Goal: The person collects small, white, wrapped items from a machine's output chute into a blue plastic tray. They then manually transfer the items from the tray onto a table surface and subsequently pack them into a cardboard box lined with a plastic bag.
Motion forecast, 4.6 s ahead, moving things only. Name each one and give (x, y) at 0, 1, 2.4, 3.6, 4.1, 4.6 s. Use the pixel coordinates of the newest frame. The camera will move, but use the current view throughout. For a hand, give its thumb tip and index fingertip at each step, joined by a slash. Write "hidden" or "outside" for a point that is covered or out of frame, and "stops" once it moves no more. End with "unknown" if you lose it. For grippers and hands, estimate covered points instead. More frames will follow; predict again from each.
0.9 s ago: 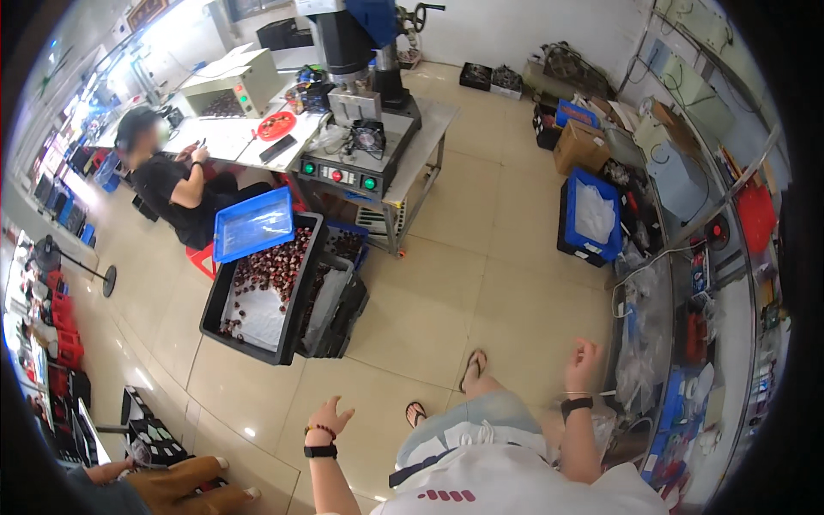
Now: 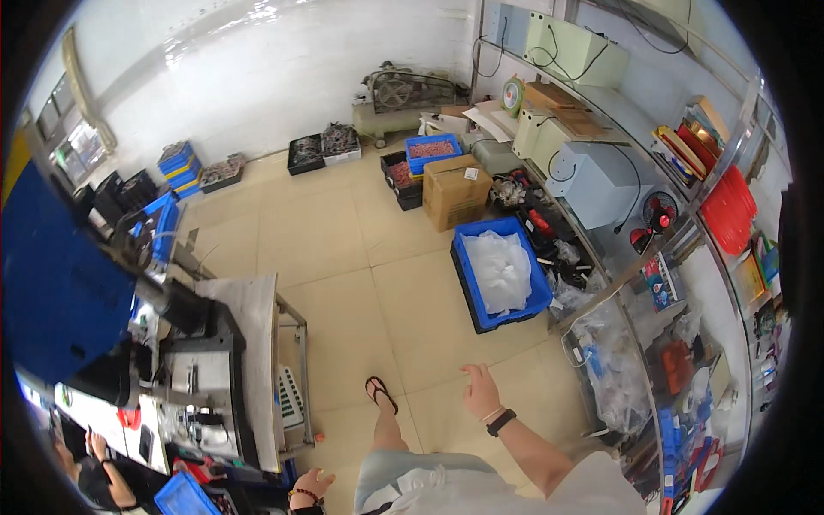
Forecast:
left hand: (334, 475)/(319, 468) (347, 202)/(339, 204) (494, 143)/(493, 148) (508, 131)/(504, 132) (516, 132)/(514, 139) (515, 133)/(513, 141)
right hand: (474, 386)/(468, 369) (470, 197)/(467, 191) (503, 136)/(500, 139) (523, 141)/(517, 140) (519, 137)/(515, 136) (508, 109)/(510, 114)

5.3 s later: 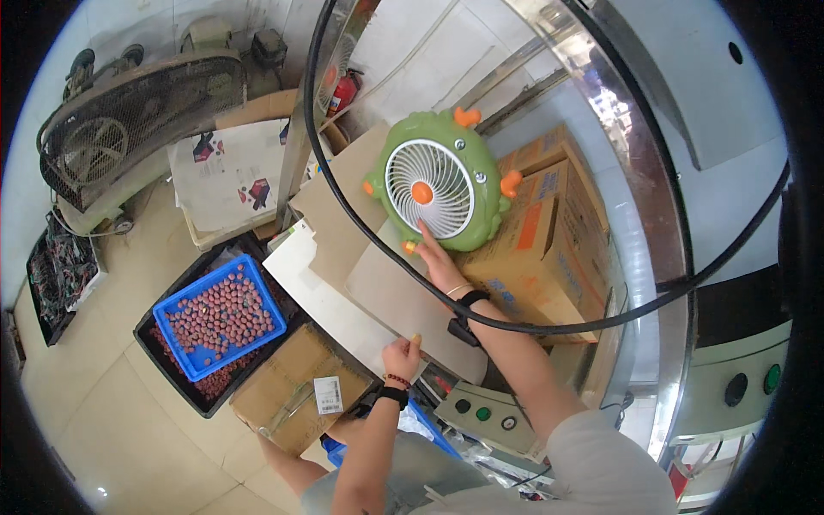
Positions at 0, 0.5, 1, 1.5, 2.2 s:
green cartoon desk fan: (435, 183) (439, 175) (424, 181) (452, 178) (439, 179)
large grey-white paperboard sheet: (409, 299) (407, 312) (383, 324) (350, 348) (262, 398)
left hand: (418, 335)/(414, 352) (414, 360)/(411, 377) (372, 396)/(369, 413) (321, 458)/(325, 469) (171, 508)/(176, 508)
right hand: (418, 245)/(419, 221) (428, 238)/(425, 213) (418, 248)/(423, 222) (418, 241)/(448, 214) (409, 243)/(442, 236)

